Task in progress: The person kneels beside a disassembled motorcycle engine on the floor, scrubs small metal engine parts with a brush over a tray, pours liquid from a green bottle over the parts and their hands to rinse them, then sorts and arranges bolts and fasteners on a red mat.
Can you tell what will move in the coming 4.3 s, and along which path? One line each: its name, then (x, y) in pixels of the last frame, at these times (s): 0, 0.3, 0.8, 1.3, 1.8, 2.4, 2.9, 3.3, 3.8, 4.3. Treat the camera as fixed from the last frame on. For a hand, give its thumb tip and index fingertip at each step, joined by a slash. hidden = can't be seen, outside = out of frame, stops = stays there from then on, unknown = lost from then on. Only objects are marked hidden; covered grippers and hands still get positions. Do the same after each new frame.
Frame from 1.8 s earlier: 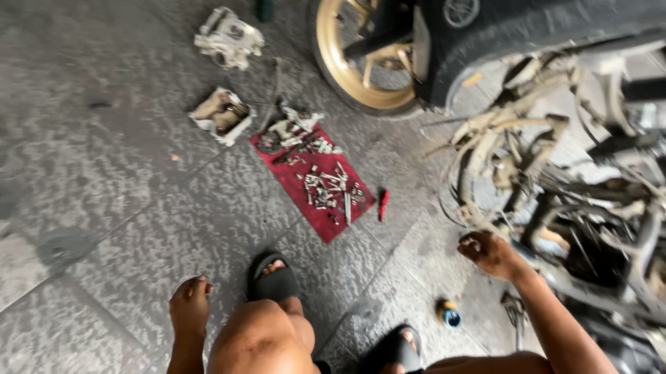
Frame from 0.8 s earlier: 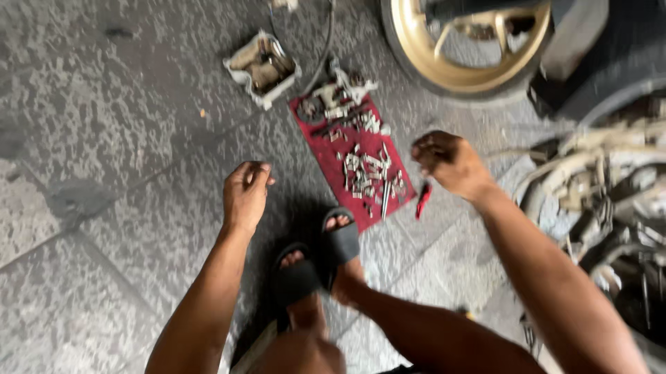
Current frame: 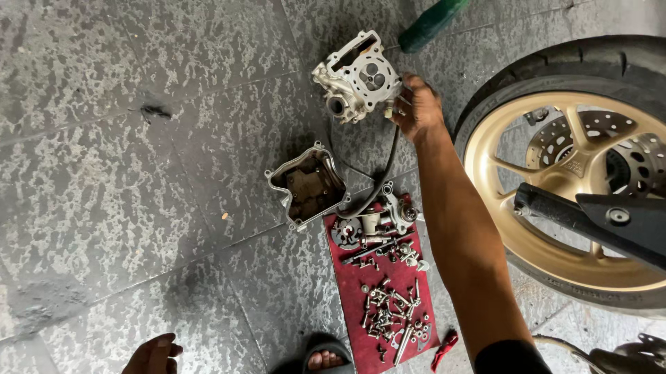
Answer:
metal socket wrench: hidden hidden hidden hidden hidden (375, 241) (409, 94) (405, 74) (398, 84) (410, 72)
left hand: (167, 329)/(169, 333) (173, 322)/(177, 324) (191, 314)/(187, 320) (175, 326)/(172, 330) (174, 334)/(176, 330) (182, 324)/(185, 320) (176, 328)/(175, 325) (174, 337)/(172, 340) (180, 328)/(179, 327) (180, 330)/(178, 330)
right hand: (406, 75)/(399, 74) (396, 83)/(394, 81) (392, 81)/(390, 81) (394, 82)/(391, 82) (415, 132)/(418, 123) (384, 248)/(383, 240) (405, 105)/(406, 113) (410, 86)/(407, 93) (401, 89)/(402, 98) (415, 86)/(411, 94)

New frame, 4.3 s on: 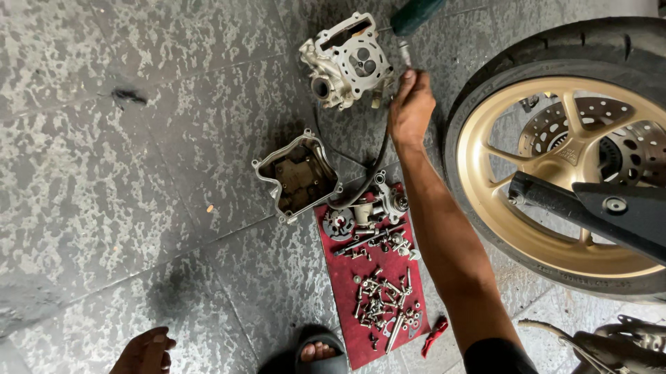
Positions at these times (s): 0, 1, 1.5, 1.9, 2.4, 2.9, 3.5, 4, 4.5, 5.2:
silver cylinder head: (347, 61) (347, 61) (344, 62) (347, 62) (348, 66) (348, 66) (349, 79) (348, 87) (348, 86) (337, 86)
metal socket wrench: (406, 57) (429, 97) (391, 68) (387, 74) (394, 100) (404, 107) (369, 138) (385, 154) (361, 165) (366, 292)
left hand: (167, 325)/(165, 324) (174, 319)/(170, 323) (172, 318)/(169, 322) (223, 324)/(224, 316) (307, 312)/(300, 315) (310, 116)/(305, 116) (355, 100)/(360, 92) (371, 123)/(374, 110) (367, 118)/(368, 107) (357, 115)/(357, 105)
right hand: (412, 72)/(407, 81) (433, 90)/(429, 90) (386, 71)/(392, 63) (384, 80)/(389, 72) (394, 95)/(393, 86) (404, 112)/(407, 102) (360, 151)/(371, 143) (378, 159)/(388, 155) (358, 173)/(365, 166) (369, 287)/(370, 292)

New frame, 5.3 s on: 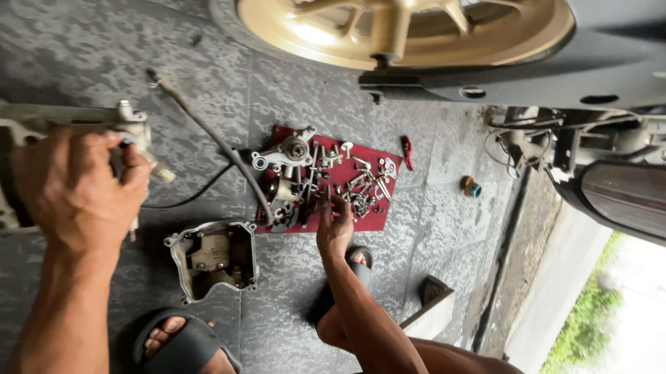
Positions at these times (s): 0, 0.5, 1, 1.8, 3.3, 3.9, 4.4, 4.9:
silver cylinder head: (68, 164) (89, 160) (64, 157) (68, 143) (78, 127) (79, 133) (74, 135) (69, 144)
thin steel rod: (382, 187) (382, 188) (346, 172) (217, 115) (145, 92) (190, 151) hidden hidden
left hand: (121, 153)/(106, 158) (108, 168)/(98, 162) (126, 141)/(111, 131) (142, 127)/(121, 117) (128, 87)/(130, 98) (161, 91)/(122, 111) (137, 92)/(126, 128) (123, 92)/(93, 117)
right hand: (328, 197)/(334, 192) (386, 184)/(391, 179) (394, 171)/(399, 172) (230, 125)/(238, 110) (157, 83)/(156, 77) (176, 162)/(187, 157) (158, 156)/(168, 158) (155, 158)/(169, 165)

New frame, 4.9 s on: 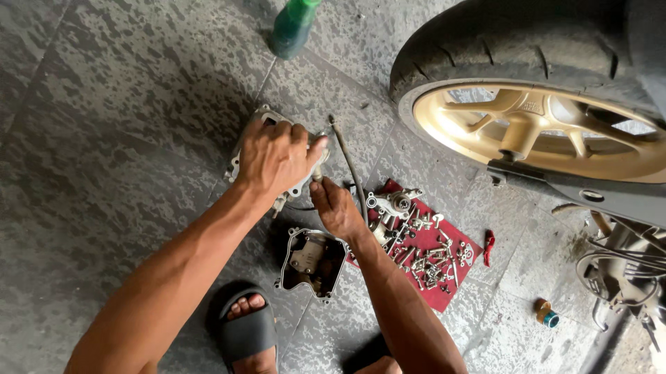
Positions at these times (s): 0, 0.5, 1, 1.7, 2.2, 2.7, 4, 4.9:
thin steel rod: hidden hidden (339, 193) (326, 169) (385, 130) (350, 133) (329, 122) (391, 172)
left hand: (325, 138)/(295, 146) (324, 147)/(303, 157) (294, 166)/(291, 160) (300, 169)/(300, 149) (295, 169)/(295, 150) (295, 176)/(295, 167) (297, 168)/(296, 166) (280, 162)/(281, 158)
right hand: (313, 184)/(313, 192) (313, 186)/(312, 187) (327, 189)/(334, 185) (316, 171)/(322, 157) (350, 128)/(353, 126) (328, 133)/(328, 124) (296, 125)/(302, 121) (371, 127)/(363, 140)

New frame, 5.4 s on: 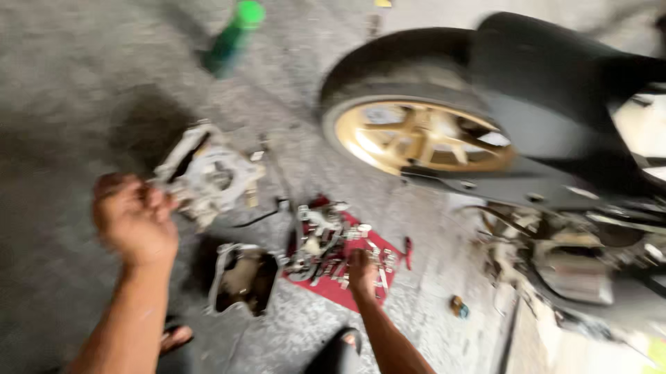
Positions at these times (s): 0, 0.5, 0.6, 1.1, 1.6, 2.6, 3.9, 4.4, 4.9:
green plastic bottle: (233, 39) (233, 39) (233, 39) (233, 39) (233, 39) (233, 39) (141, 47) hidden hidden
right hand: (355, 240)/(350, 241) (389, 295)/(387, 283) (389, 299)/(386, 289) (376, 318)/(371, 313) (413, 310)/(407, 300) (336, 295)/(337, 287) unknown

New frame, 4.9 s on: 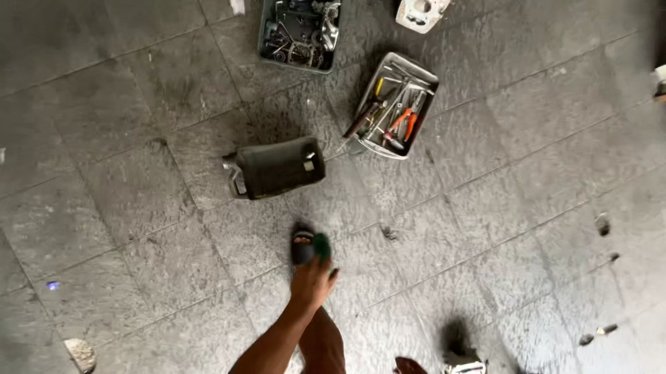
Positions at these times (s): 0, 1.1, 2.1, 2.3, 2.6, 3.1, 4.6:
green plastic bottle: (322, 249) (341, 224) stops
small flanged metal engine part: hidden hidden (293, 178) (270, 172) (278, 176) (282, 184) (282, 184)
dark-handled cleaning brush: (308, 166) (308, 166) (303, 179) (302, 181) (309, 186) (290, 195) (288, 198)
left hand: (339, 268)/(328, 257) (342, 227)/(337, 225) (295, 172)/(300, 172) (271, 157)/(280, 168) (277, 169)/(282, 172) (281, 173)/(286, 178) (286, 171)/(287, 178)
right hand: (390, 329)/(386, 328) (287, 221)/(293, 218) (289, 193)/(295, 189) (295, 191)/(303, 185) (300, 190)/(308, 186) (279, 197)/(287, 196) (279, 201)/(287, 198)

